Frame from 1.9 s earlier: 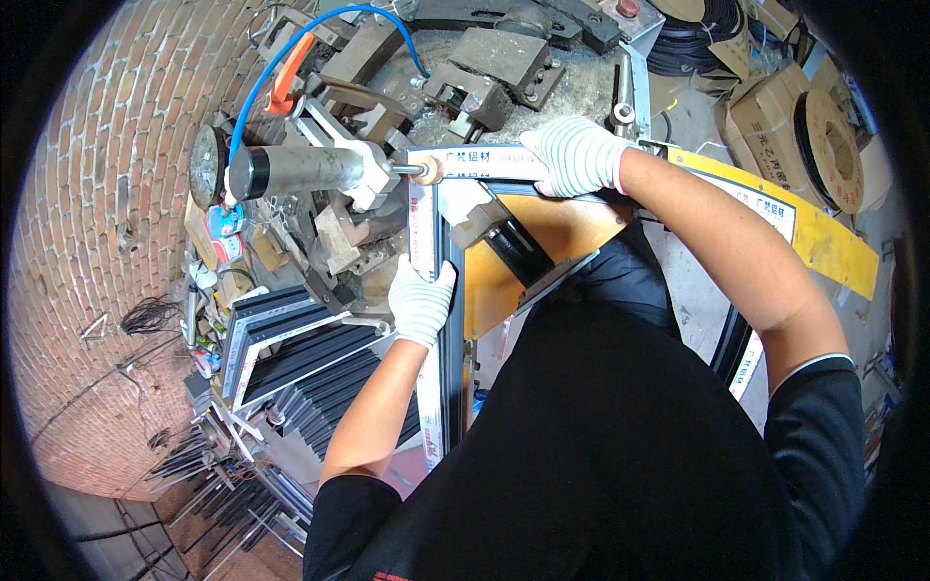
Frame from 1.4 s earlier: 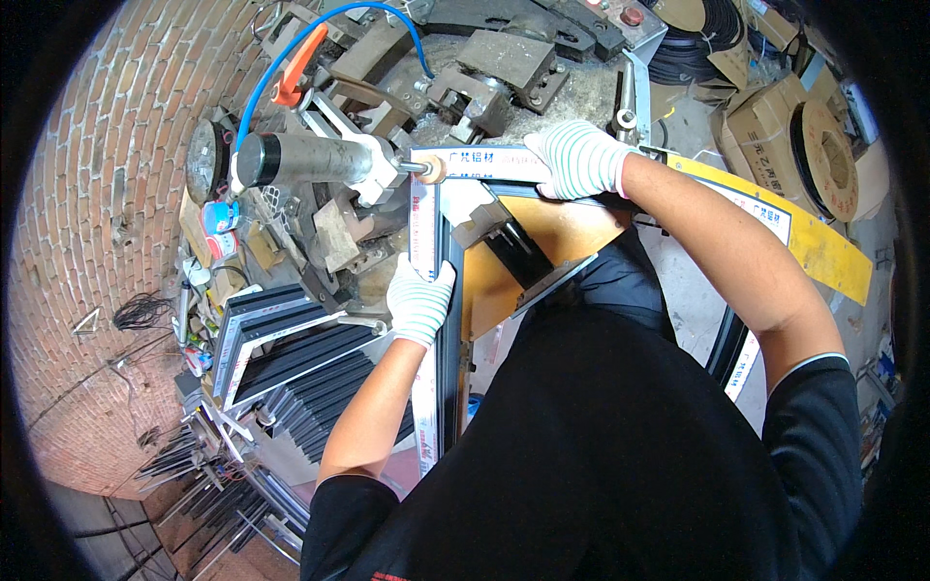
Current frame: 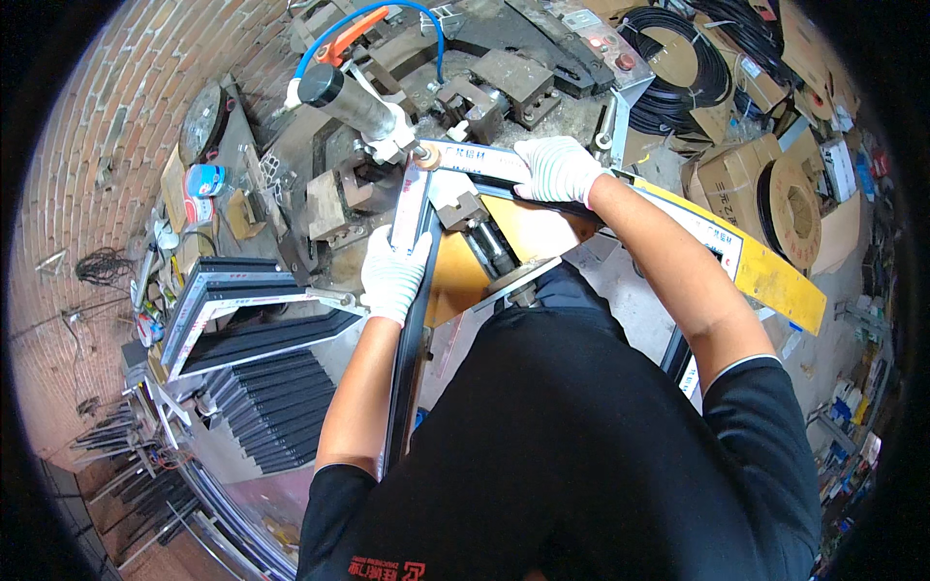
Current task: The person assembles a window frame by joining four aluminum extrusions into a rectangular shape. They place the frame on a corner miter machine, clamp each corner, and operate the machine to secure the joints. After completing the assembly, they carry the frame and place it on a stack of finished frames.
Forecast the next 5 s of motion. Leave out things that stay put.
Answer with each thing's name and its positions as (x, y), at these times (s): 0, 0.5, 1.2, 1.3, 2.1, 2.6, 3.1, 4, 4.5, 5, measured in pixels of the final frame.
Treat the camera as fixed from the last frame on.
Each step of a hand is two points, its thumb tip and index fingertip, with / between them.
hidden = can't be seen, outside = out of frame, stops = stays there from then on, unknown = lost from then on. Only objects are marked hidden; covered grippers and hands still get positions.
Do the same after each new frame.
aluminum window frame with white protective tape: (468, 160) (450, 163) (419, 160) (411, 230) (390, 426) (392, 367) (585, 220) (629, 229) (678, 263) (678, 259)
pneumatic clamp cylinder on swing arm: (363, 112) (360, 123) (287, 181) stops
left hand: (425, 238)/(396, 232) (390, 133)/(355, 129) (298, 377)/(280, 380) (322, 455)/(312, 465) (459, 560)/(475, 561) (374, 531)/(390, 537) (355, 396)/(342, 410) (402, 334)/(359, 346) (406, 425)/(345, 381) (397, 419)/(341, 376)
right hand: (521, 189)/(526, 164) (513, 192)/(522, 171) (503, 183)/(525, 161) (507, 172)/(532, 158) (544, 93)/(559, 97) (798, 148)/(791, 149) (825, 355)/(814, 360) (815, 382)/(807, 393) (815, 388)/(807, 400) (820, 381)/(810, 394)

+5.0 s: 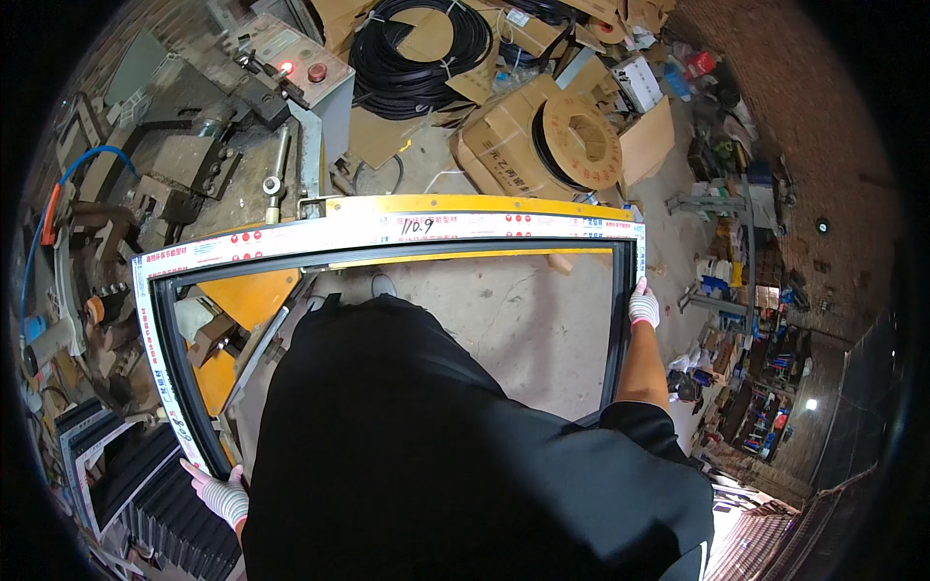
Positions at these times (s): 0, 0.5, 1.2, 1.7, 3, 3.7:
aluminum window frame with white protective tape: (400, 235) (298, 241) (167, 254) (168, 254) (184, 245) (190, 249)
left hand: (236, 479)/(177, 460) (209, 414)/(164, 403) (178, 285)/(161, 299) (179, 282)/(162, 298) (134, 308)/(106, 305) (187, 331)/(170, 343)
right hand: (645, 277)/(642, 292) (550, 209)/(564, 190) (194, 270)/(203, 231) (192, 267)/(204, 229) (236, 252)/(237, 210) (244, 247)/(256, 205)

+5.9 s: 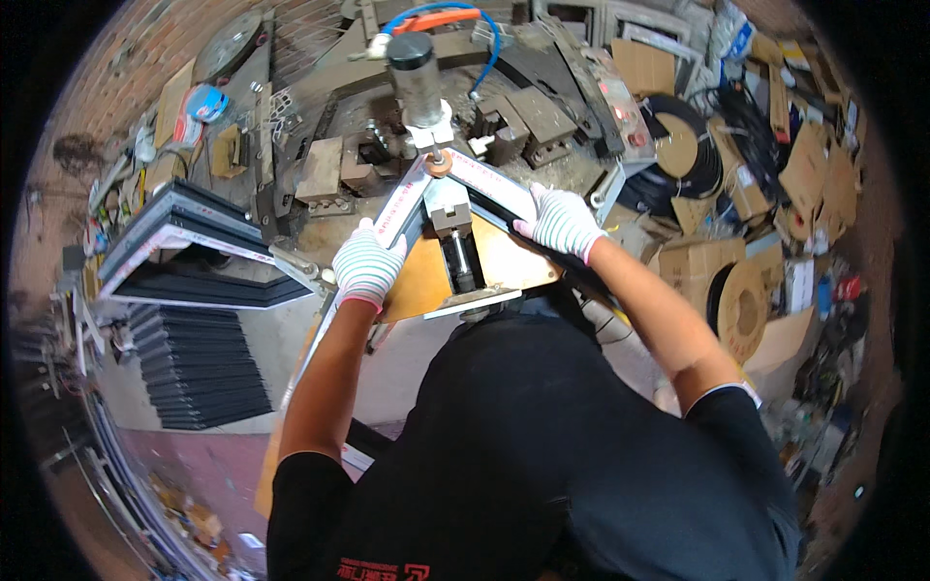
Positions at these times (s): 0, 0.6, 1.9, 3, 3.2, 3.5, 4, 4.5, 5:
aluminum window frame with white protective tape: (472, 174) (424, 184) (420, 180) (453, 231) (434, 212) (382, 237) (386, 220) (322, 372) (351, 564)
left hand: (402, 241)/(371, 234) (404, 237)/(382, 228) (403, 216)/(379, 213) (343, 475)/(352, 466) (393, 490)/(401, 482) (402, 483)/(407, 490) (402, 462)/(398, 466) (391, 493)/(395, 491) outside/(456, 580)
right hand: (518, 226)/(540, 205) (526, 219)/(550, 197) (516, 216)/(542, 195) (623, 91)/(634, 87) (600, 76)/(611, 66) (592, 64)/(598, 61) (584, 123)/(573, 100) (579, 312)/(563, 309) (346, 457)/(344, 430)

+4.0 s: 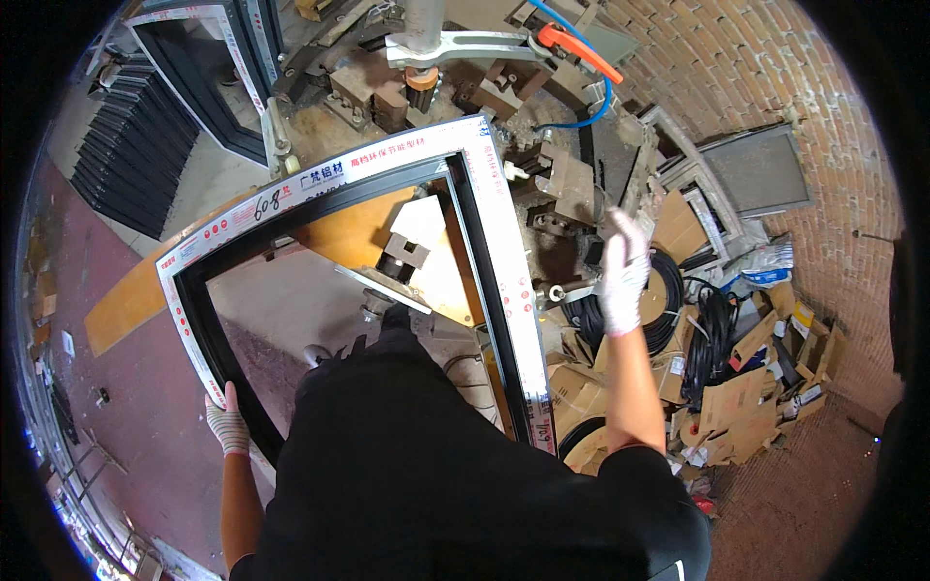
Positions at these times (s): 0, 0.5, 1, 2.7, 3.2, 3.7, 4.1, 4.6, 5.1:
aluminum window frame with white protective tape: (378, 163) (206, 259) (132, 438) (171, 447) (205, 504) (188, 530) (107, 498) (44, 279) (118, 101)
left hand: (227, 383)/(221, 383) (200, 404)/(204, 404) (208, 523)/(215, 522) (226, 539)/(226, 530) (277, 549)/(286, 551) (280, 566)/(286, 566) (202, 571)/(207, 570) (45, 371)/(44, 367) (82, 132)/(80, 131)
right hand: (612, 236)/(620, 211) (482, 388)/(466, 370) (180, 348)/(196, 319) (157, 344)/(151, 317) (144, 442)/(136, 436) (136, 478)/(128, 467) (64, 425)/(59, 404) (38, 237)/(42, 211) (188, 128)/(212, 103)

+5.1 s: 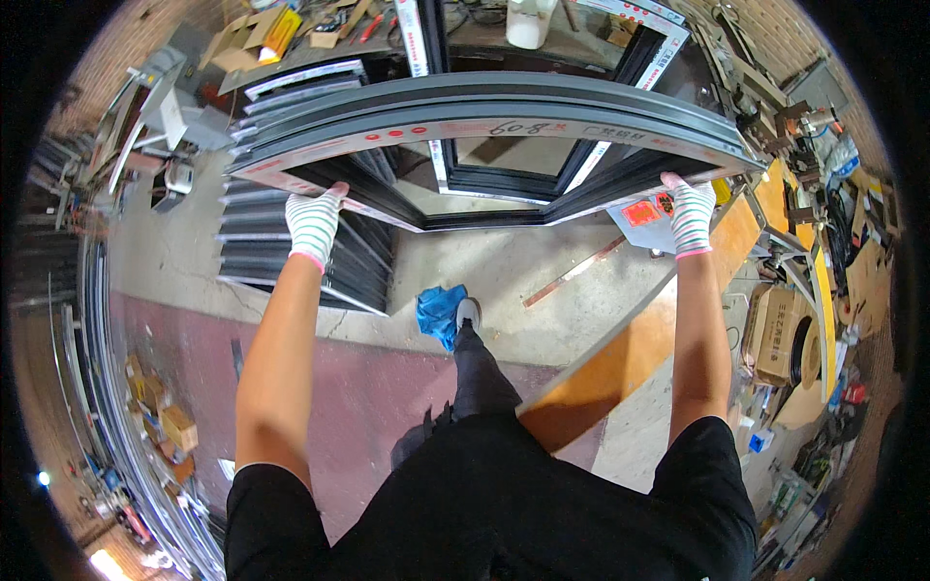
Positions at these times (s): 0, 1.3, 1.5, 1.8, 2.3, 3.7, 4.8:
aluminum window frame with white protective tape: (494, 131) (455, 123) hidden hidden hidden hidden hidden
left hand: (343, 186)/(331, 186) (324, 512)/(327, 516) (380, 507)/(386, 507) (379, 539)/(381, 535) (393, 551)/(403, 548) outside outside
right hand: (662, 174)/(678, 157) (401, 347)/(407, 336) (376, 317)/(381, 304) (306, 376)/(308, 370) (274, 491)/(276, 485) outside outside

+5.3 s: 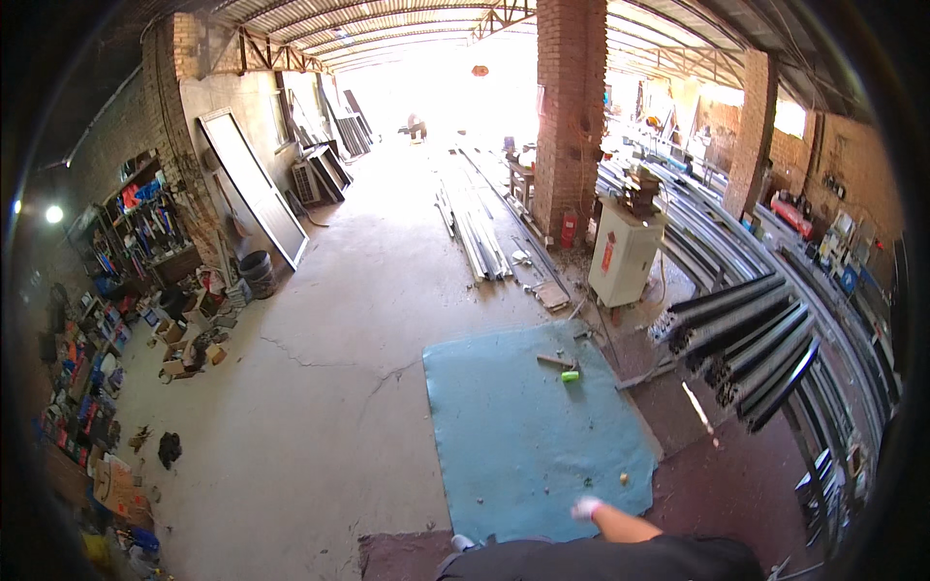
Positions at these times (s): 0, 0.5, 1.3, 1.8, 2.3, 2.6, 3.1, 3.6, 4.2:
left hand: outside (335, 415)/(330, 421) (321, 289)/(317, 292) (342, 258)/(338, 266) (341, 232)/(339, 237) (339, 190)/(338, 191) (358, 193)/(356, 197) (356, 166)/(354, 168) (373, 160)/(371, 163)
right hand: (571, 516)/(575, 515) (527, 457)/(531, 459) (460, 307)/(464, 313) (424, 242)/(426, 245) (412, 208)/(414, 211) (417, 213)/(419, 217) (400, 156)/(401, 158) (414, 169)/(414, 173) (401, 139)/(402, 141)

